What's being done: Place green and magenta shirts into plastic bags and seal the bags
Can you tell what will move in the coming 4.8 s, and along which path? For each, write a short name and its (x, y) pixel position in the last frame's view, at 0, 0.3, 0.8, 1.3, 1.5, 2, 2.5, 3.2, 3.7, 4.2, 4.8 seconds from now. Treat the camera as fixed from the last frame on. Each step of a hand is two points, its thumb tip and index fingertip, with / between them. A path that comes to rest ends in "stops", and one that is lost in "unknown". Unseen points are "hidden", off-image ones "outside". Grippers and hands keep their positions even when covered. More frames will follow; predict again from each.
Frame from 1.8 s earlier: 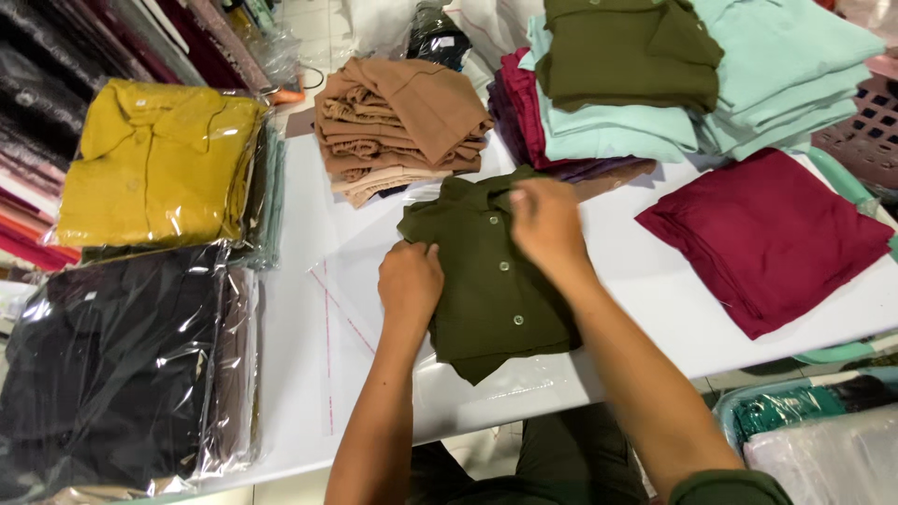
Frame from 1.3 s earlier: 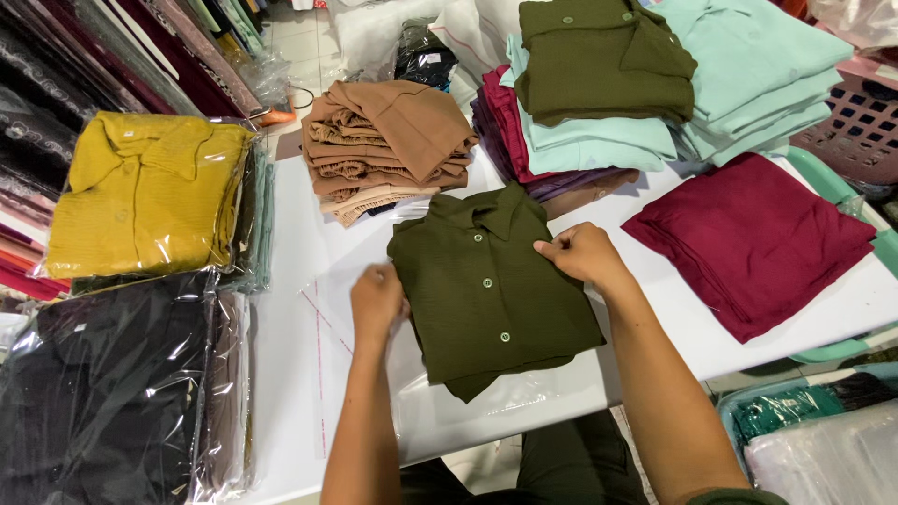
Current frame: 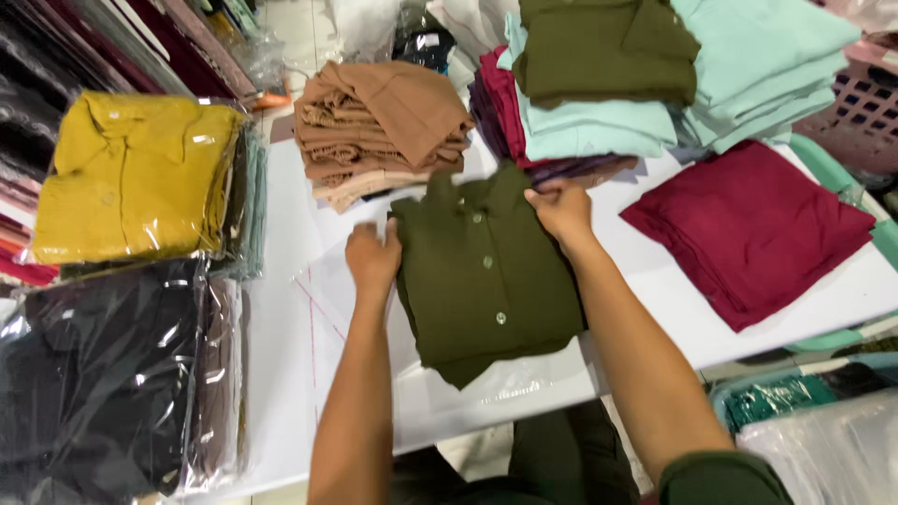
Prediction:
olive green button-up shirt: (485, 274) (486, 276) (481, 284) (477, 285) (474, 280) (479, 273) (510, 233) (541, 231) (557, 255) (590, 249) (594, 255)
clear plastic bag: (362, 292) (362, 292) (362, 292) (362, 292) (362, 292) (362, 292) (379, 302) (391, 297) (394, 297) (399, 273) (401, 279)
clear plastic bag: (421, 390) (421, 390) (421, 390) (421, 390) (421, 390) (421, 390) (387, 353) (370, 343) (350, 338) stops
left hand: (390, 222)/(375, 227) (425, 258)/(405, 286) (435, 278)/(398, 291) (438, 277)/(396, 267) (453, 263)/(415, 245) (417, 224)/(456, 233) (408, 341)/(392, 298) (440, 349)/(426, 317) (442, 376)/(440, 376) (450, 299)/(465, 266) (459, 294)/(466, 283)
right hand: (527, 195)/(540, 190) (527, 217)/(553, 212) (511, 268)/(546, 267) (489, 266)/(523, 254) (484, 253)/(512, 227) (437, 279)/(488, 219) (499, 236)/(514, 205) (541, 234)/(544, 200) (563, 265)/(557, 224) (597, 266)/(596, 215) (599, 277)/(601, 216)

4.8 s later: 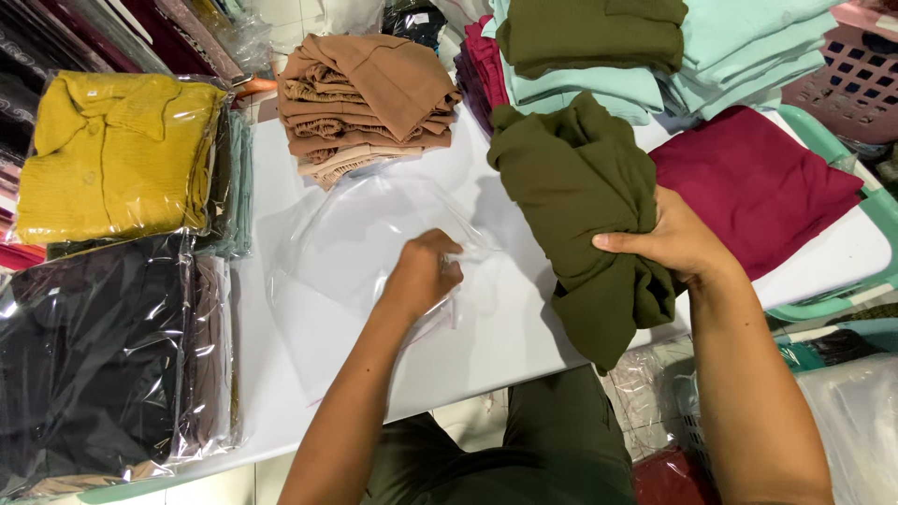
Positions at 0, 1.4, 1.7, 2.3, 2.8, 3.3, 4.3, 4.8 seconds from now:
olive green button-up shirt: (585, 224) (496, 294) (503, 286) (481, 251) (455, 260) (437, 204) (428, 259) (430, 262)
clear plastic bag: (393, 252) (316, 273) (317, 280) (321, 259) (358, 205) (400, 182) (419, 240) (417, 250)
left hand: (451, 269)/(458, 257) (365, 248)/(358, 213) (355, 294)/(373, 244) (349, 316)/(370, 245) (399, 305)/(447, 239) (464, 300)/(509, 258) (425, 265)/(410, 273) (395, 262)/(371, 261)
right hand: (590, 246)/(593, 185) (501, 302)/(461, 296) (513, 305)/(490, 268) (475, 261)/(471, 216) (454, 272)/(469, 217) (435, 276)/(444, 231) (430, 266)/(448, 203) (430, 257)/(452, 195)

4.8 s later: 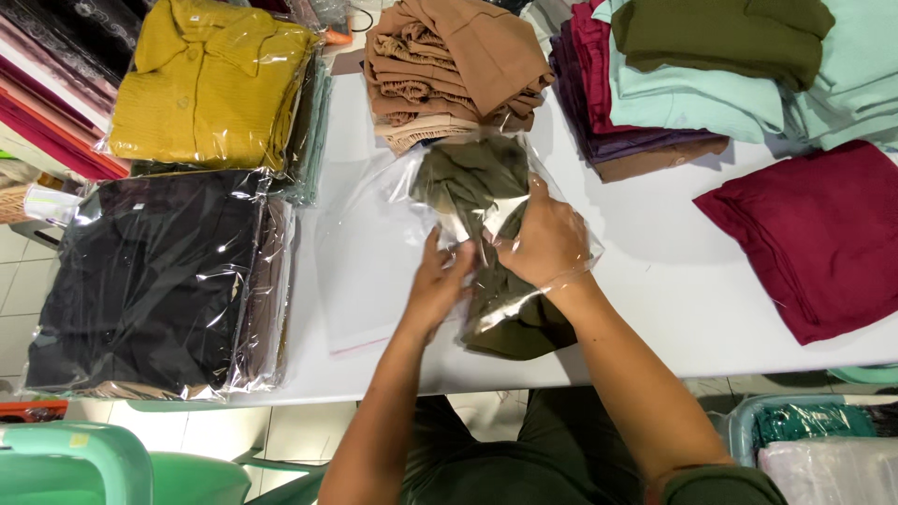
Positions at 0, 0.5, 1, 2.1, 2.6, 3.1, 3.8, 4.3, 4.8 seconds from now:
clear plastic bag: (498, 231) (512, 243) (502, 234) (506, 228) (502, 232) (494, 233) (506, 228) (503, 231) (474, 236)
left hand: (470, 238)/(438, 233) (419, 226)/(429, 240) (414, 180)/(393, 188) (489, 317)/(493, 315) (488, 325)/(491, 323) (484, 321)/(488, 319) (509, 314)/(513, 314) (489, 313)/(493, 310) (477, 328)/(481, 328)
right hand: (500, 241)/(535, 181) (499, 239)/(534, 188) (496, 234)/(531, 172) (575, 262)/(568, 265) (502, 275)/(502, 228) (499, 220)/(485, 184) (510, 203)/(529, 150) (487, 197)/(477, 181) (419, 230)/(405, 205)

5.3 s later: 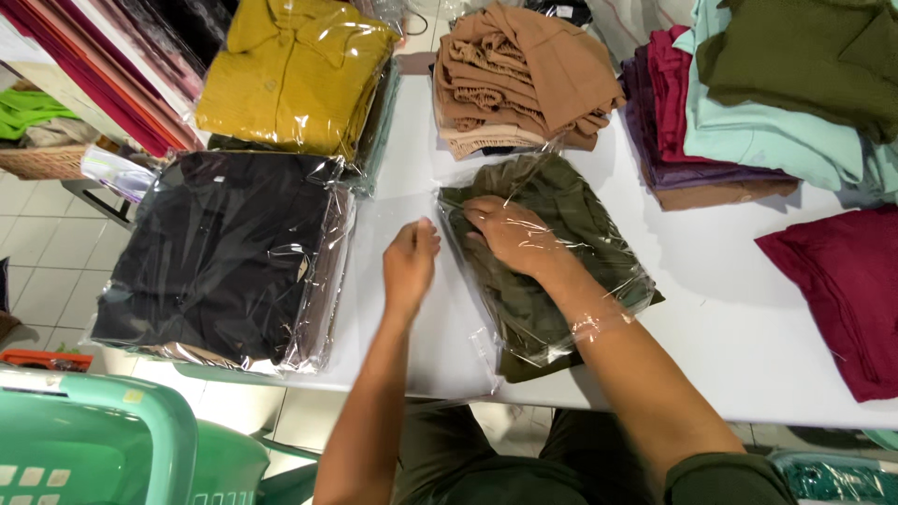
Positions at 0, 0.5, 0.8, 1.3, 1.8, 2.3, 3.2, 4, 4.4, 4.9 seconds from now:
olive green button-up shirt: (544, 262) (543, 264) (543, 265) (540, 265) (537, 260) (537, 261) (526, 262) (526, 258) (518, 257) (527, 256)
clear plastic bag: (542, 258) (541, 259) (542, 258) (539, 254) (537, 252) (535, 253) (526, 255) (526, 255) (516, 255) (528, 244)
left hand: (427, 223)/(435, 232) (436, 197)/(437, 217) (442, 196)/(439, 204) (439, 196)/(441, 203) (434, 194)/(441, 202) (435, 193)/(442, 201) (413, 200)/(424, 212) (427, 198)/(432, 212) (420, 192)/(417, 207) (458, 212)/(433, 198)
right hand: (471, 232)/(467, 218) (482, 235)/(449, 209) (484, 239)/(499, 191) (487, 214)/(506, 187) (473, 238)/(484, 179) (464, 240)/(472, 194) (439, 249)/(438, 215) (454, 258)/(437, 226) (473, 325)/(445, 288) (518, 277)/(553, 217)

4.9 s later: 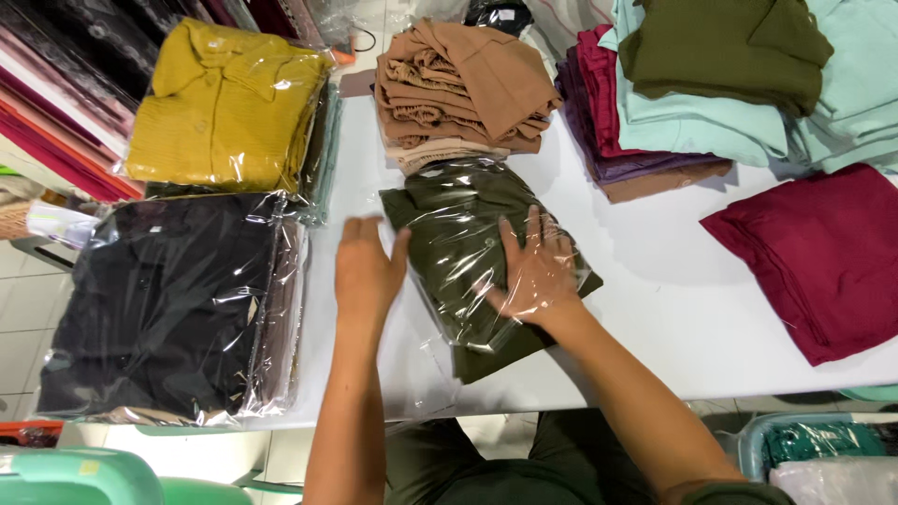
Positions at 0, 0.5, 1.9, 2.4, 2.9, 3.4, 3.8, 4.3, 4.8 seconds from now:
olive green button-up shirt: (485, 267) (487, 263) (498, 277) (498, 282) (498, 280) (497, 280) (495, 278) (497, 280) (487, 279)
clear plastic bag: (484, 255) (485, 247) (491, 257) (494, 261) (493, 262) (493, 263) (487, 256) (494, 270) (484, 273)
left hand: (409, 233)/(383, 222) (481, 317)/(481, 321) (493, 337)/(486, 335) (496, 344)/(488, 341) (490, 344)/(485, 343) (493, 344)/(487, 344) (496, 344)/(490, 341) (394, 233)/(400, 251) (394, 227)/(392, 243)
right hand: (478, 289)/(506, 225) (480, 263)/(482, 226) (465, 228)/(494, 193) (470, 246)/(496, 215) (458, 249)/(480, 216) (453, 242)/(491, 189) (444, 233)/(486, 171) (450, 242)/(447, 199) (447, 312)/(431, 264)

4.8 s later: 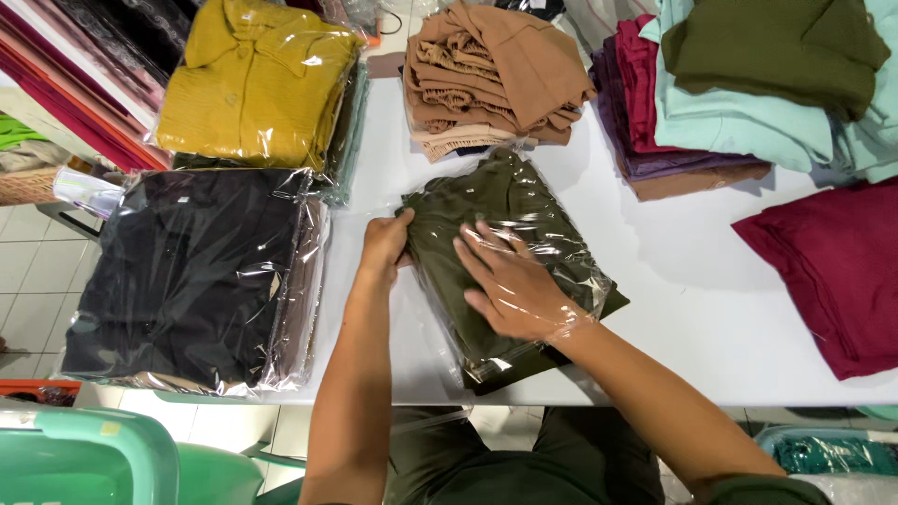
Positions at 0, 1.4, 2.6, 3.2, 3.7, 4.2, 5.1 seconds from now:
olive green button-up shirt: (508, 269) (511, 263) (502, 299) (505, 300) (505, 292) (513, 276) (511, 272)
clear plastic bag: (505, 264) (511, 258) (503, 292) (506, 294) (505, 283) (513, 270) (504, 237)
left hand: (417, 211)/(413, 227) (504, 323)/(472, 280) (506, 170)/(506, 176) (511, 195)/(515, 185) (504, 165)/(512, 167) (503, 333)/(490, 284) (522, 285)/(522, 280)
right hand: (467, 299)/(453, 250) (523, 339)/(556, 279) (539, 176)/(541, 168) (535, 188)/(533, 191) (537, 181)/(535, 183) (589, 201)/(584, 208) (477, 218)/(506, 183)

